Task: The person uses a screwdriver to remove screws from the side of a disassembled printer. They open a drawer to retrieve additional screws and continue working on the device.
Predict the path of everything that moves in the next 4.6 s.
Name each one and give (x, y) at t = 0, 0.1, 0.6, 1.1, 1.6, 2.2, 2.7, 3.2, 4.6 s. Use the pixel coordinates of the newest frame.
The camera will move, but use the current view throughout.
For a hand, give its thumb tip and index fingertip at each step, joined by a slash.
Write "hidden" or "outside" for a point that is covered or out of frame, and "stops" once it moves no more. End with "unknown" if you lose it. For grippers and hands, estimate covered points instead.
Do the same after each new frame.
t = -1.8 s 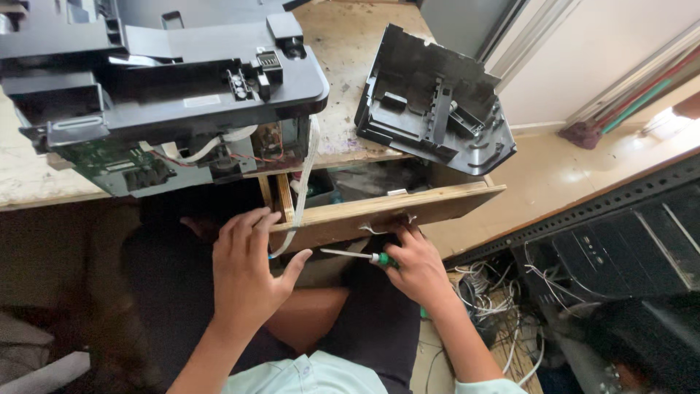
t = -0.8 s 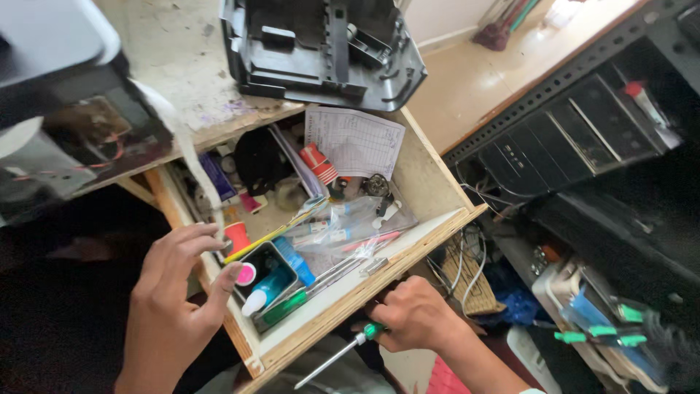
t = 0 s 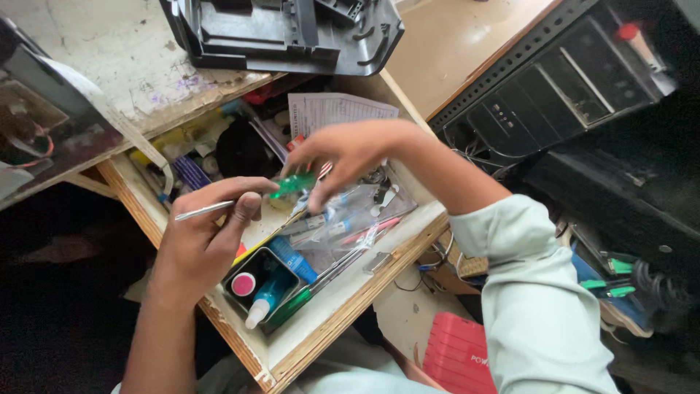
green-handled screwdriver: (260, 195) (235, 191) (203, 212) (209, 221) (210, 220) (238, 205) (233, 225) (227, 229) (205, 208)
round metal magnet with screws and wire stuck to it: (375, 175) (375, 175) (372, 174) (370, 169) (368, 172) (315, 187) (301, 206) (296, 197) (266, 196)
left hand: (258, 195)/(269, 190) (239, 190)/(251, 197) (183, 181)/(206, 212) (196, 181)/(217, 215) (208, 183)/(222, 218) (288, 226)/(262, 174) (281, 226)/(271, 177) (272, 215)/(269, 192) (246, 198)/(249, 196)
right hand: (312, 207)/(295, 185) (334, 179)/(325, 172) (374, 167)/(364, 166) (376, 157)/(370, 154) (372, 164)/(367, 159) (314, 174)/(318, 167) (304, 193)/(307, 186) (302, 168)/(287, 169) (295, 176)/(294, 167)

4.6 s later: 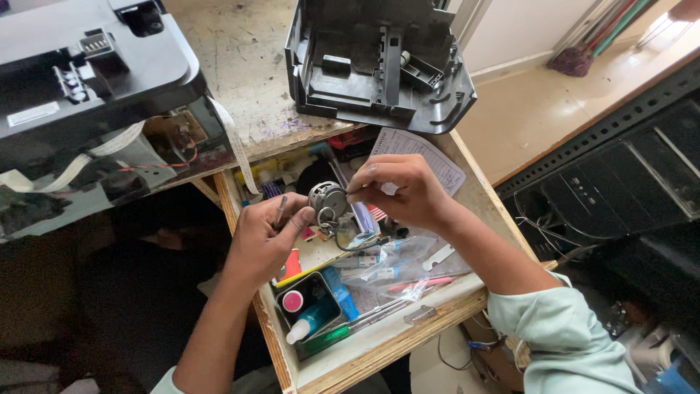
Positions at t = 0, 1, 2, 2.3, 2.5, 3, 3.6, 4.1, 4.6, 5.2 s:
green-handled screwdriver: (279, 214) (295, 228) (294, 232) (274, 304) (288, 351) (254, 311) (210, 214) (251, 279) (234, 279) (218, 256)
wooden drawer with metal handle: (355, 257) (355, 257) (355, 257) (355, 257) (357, 245) (345, 221) (329, 166) (325, 171) (320, 176) (316, 175)
round metal magnet with screws and wire stuck to it: (329, 201) (337, 216) (424, 213) (422, 212) (422, 212) (422, 212) hidden hidden hidden hidden
small metal screw: hidden hidden hidden hidden (417, 132) (382, 175) (312, 216) (282, 244) (253, 236) hidden
left hand: (310, 212)/(313, 212) (323, 232)/(324, 217) (318, 223)/(321, 217) (327, 273)/(324, 265) (322, 372)/(335, 333) (292, 306)/(295, 287) (256, 200)/(239, 188) (275, 244)/(285, 245) (246, 242)/(257, 240) (247, 226)/(255, 224)
right hand: (353, 199)/(353, 190) (355, 224)/(328, 201) (421, 195)/(419, 188) (424, 176)/(419, 169) (421, 144)/(427, 128) (388, 172)/(392, 170) (317, 225)/(318, 216) (287, 254)/(285, 248) (275, 237)/(303, 185) (264, 243)/(302, 186)

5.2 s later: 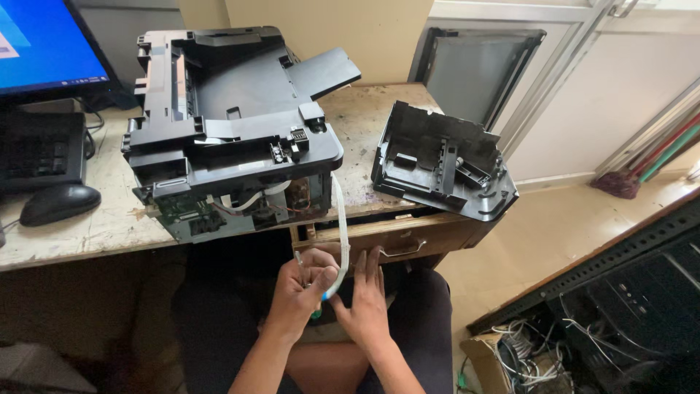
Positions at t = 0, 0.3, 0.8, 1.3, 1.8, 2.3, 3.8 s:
green-handled screwdriver: (307, 287) (296, 283) (310, 303) (323, 320) (325, 311) (326, 310) (313, 252)
small metal screw: hidden hidden hidden (285, 259) (291, 260) (292, 259) (293, 195)
left hand: (334, 268)/(336, 269) (325, 271)/(327, 274) (311, 269)/(318, 274) (280, 258)/(291, 260) (280, 256)/(295, 257) (281, 255)/(295, 258) (299, 232)/(318, 225)
right hand: (329, 293)/(367, 250) (324, 290)/(361, 246) (325, 340)/(314, 326) (327, 337)/(323, 323) (328, 327)/(324, 313) (329, 325)/(328, 310) (319, 272)/(310, 255)

